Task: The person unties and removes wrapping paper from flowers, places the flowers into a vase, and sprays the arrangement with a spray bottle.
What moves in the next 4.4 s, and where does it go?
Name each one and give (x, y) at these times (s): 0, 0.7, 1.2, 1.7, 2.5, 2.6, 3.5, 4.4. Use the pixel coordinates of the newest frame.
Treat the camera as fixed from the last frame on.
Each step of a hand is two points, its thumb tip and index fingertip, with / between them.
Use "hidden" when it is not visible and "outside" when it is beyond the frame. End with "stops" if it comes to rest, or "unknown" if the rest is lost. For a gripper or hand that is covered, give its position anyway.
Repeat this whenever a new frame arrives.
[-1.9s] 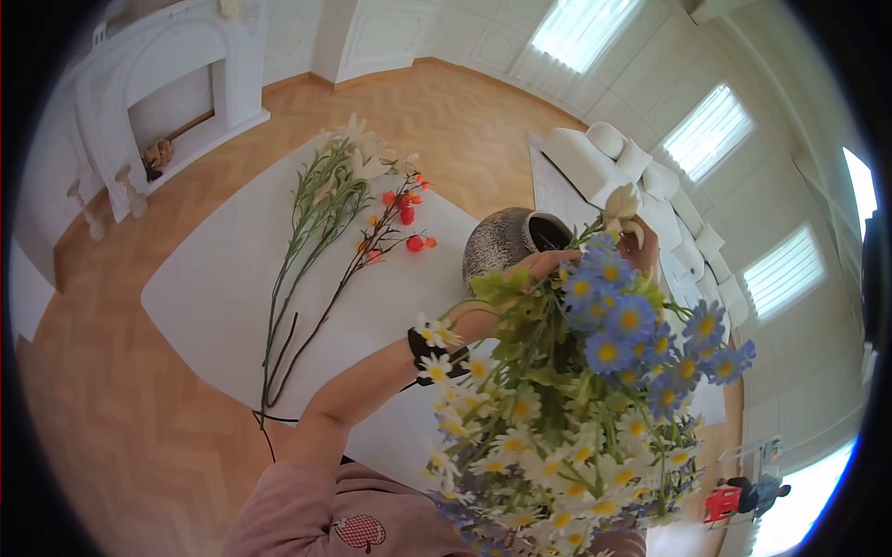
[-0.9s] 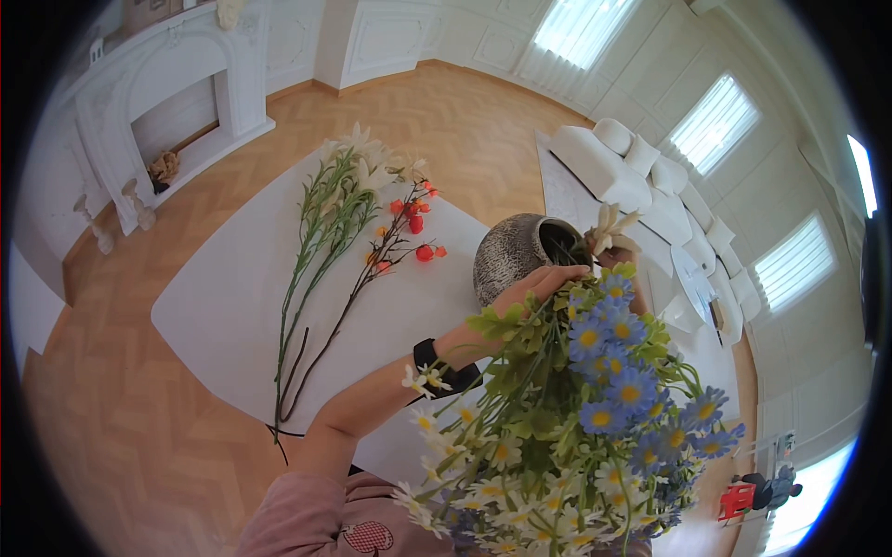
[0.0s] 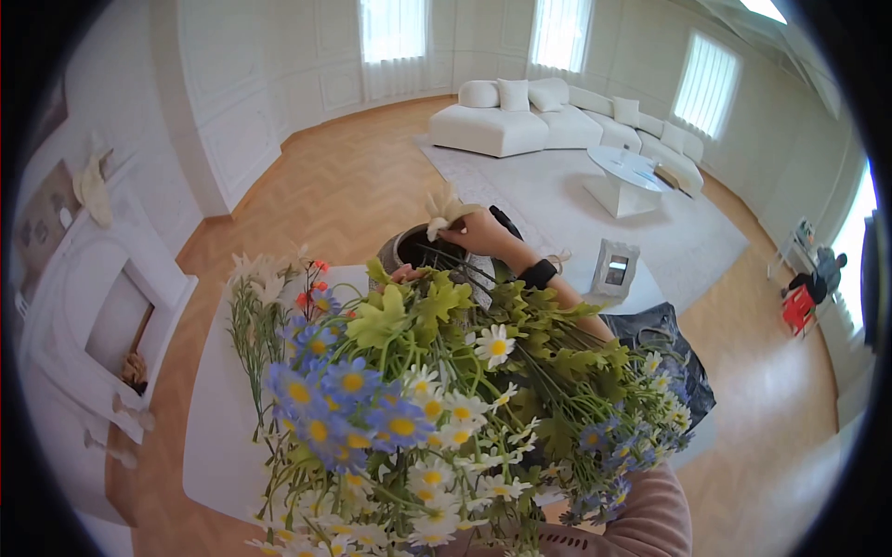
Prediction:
bunch of blue and white daisies: (446, 411) (423, 414) (394, 359) (477, 182) (400, 199) (388, 211) (315, 161) (310, 128)
single cream flower: (447, 212) (474, 232) (465, 245) hidden hidden hidden (489, 192) (445, 201)
left hand: (459, 300)/(457, 270) (421, 288)/(417, 272) (383, 273)/(375, 266) (424, 244)/(410, 248) (425, 253)/(421, 237) (416, 298)/(411, 277) (432, 233)/(411, 232) (438, 221)/(421, 218)
right hand: (443, 233)/(447, 225) (473, 256)/(466, 247) (508, 309)/(492, 282) (445, 260)/(441, 231) (434, 224)/(430, 208) (444, 225)/(441, 209) (475, 211)/(473, 215) (449, 220)/(454, 217)

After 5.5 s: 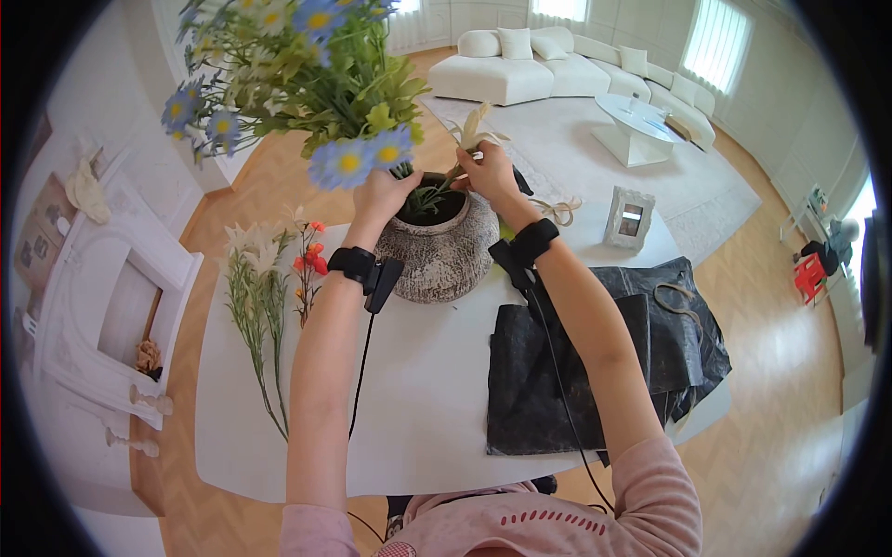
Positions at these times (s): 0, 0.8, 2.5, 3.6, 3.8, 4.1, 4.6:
bunch of blue and white daisies: (300, 77) (288, 89) (267, 106) hidden hidden hidden (357, 232)
single cream flower: (472, 131) (432, 138) (408, 142) (455, 218) (462, 219) hidden hidden
left hand: (416, 172)/(392, 164) (415, 173)/(392, 159) (422, 184)/(413, 167) unknown
right hand: (458, 152)/(462, 153) (436, 195)/(440, 193) (440, 160)/(431, 144) (449, 234)/(443, 218) (451, 237)/(448, 221) (439, 244)/(437, 219) (447, 261)/(454, 225)

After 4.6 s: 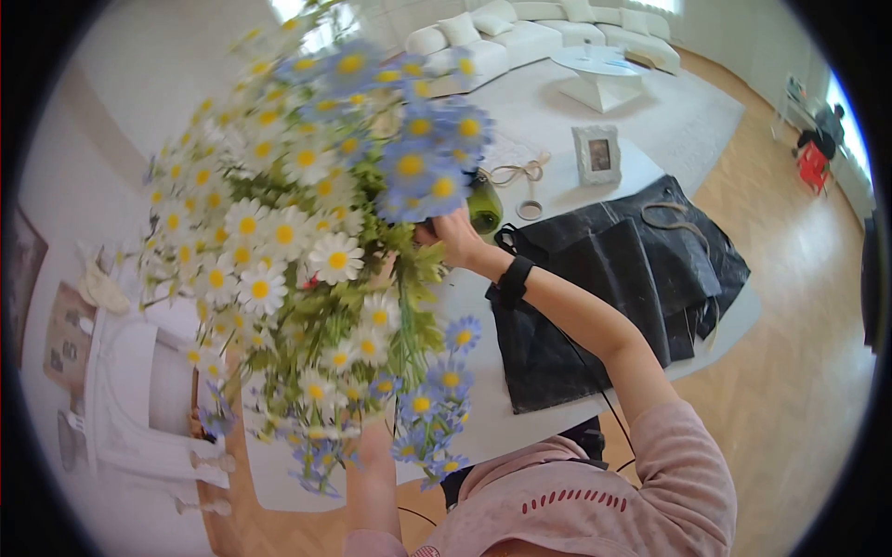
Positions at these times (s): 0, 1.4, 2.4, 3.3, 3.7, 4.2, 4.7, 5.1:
bunch of blue and white daisies: (328, 237) (353, 275) stops
right hand: (421, 241)/(417, 208) (518, 371)/(505, 364) (531, 521)/(505, 519) (479, 505)/(454, 499) (470, 510)/(459, 510) (469, 510)/(444, 508) (455, 504)/(434, 506) (458, 504)/(439, 506)

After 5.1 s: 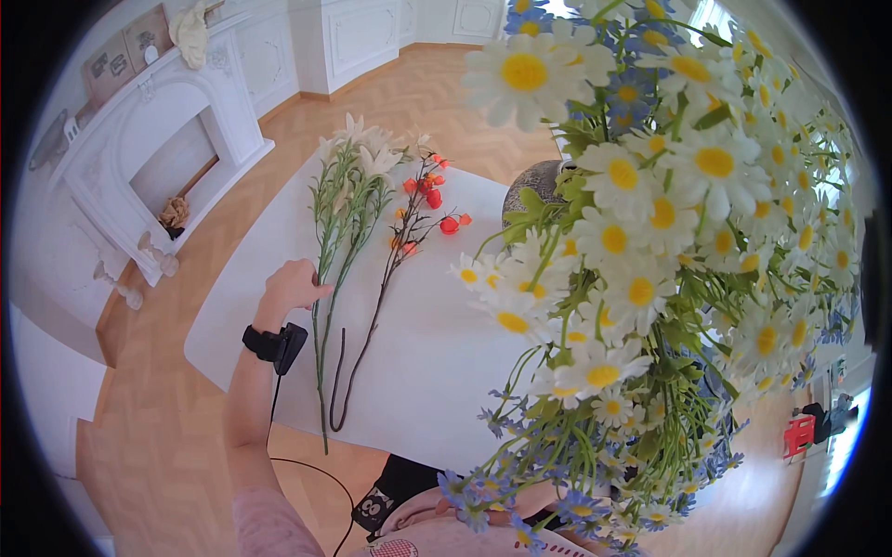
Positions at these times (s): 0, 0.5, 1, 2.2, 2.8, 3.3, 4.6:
cream lily spray with green stem: (329, 216) (294, 188) (309, 202) (342, 190) hidden hidden hidden
cream lily spray with green stem: (367, 210) (367, 210) (367, 210) (403, 209) (320, 116) hidden hidden
left hand: (322, 282)/(311, 292) (285, 259)/(284, 269) (329, 271)/(318, 267) (389, 268)/(407, 243) (325, 259)/(329, 243) unknown
right hand: (457, 519)/(430, 508) (462, 529)/(435, 523) (465, 531)/(440, 528) (490, 530)/(463, 525) (494, 546)/(470, 541) (611, 555)/(602, 539) (572, 545)/(554, 532)

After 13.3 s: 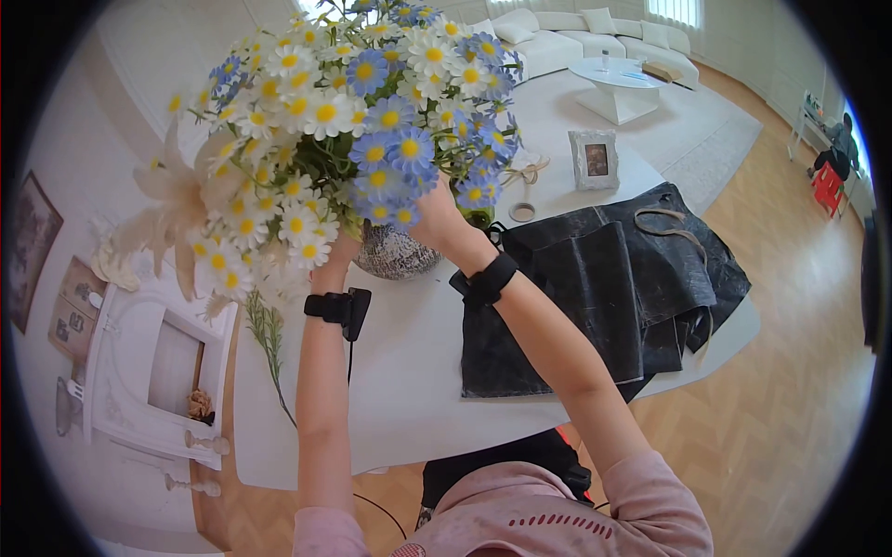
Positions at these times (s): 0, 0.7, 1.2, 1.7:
bunch of blue and white daisies: (348, 132) (338, 173) (375, 173) (375, 173)
cream lily spray with green stem: (181, 216) (189, 305) (218, 355) (218, 355)
left hand: (361, 213)/(357, 194) (351, 242)/(349, 233) (358, 256)/(349, 240) (346, 337)/(340, 314)
right hand: (388, 198)/(387, 182) (393, 222)/(381, 203) (441, 225)/(438, 210) (476, 237)/(470, 219)

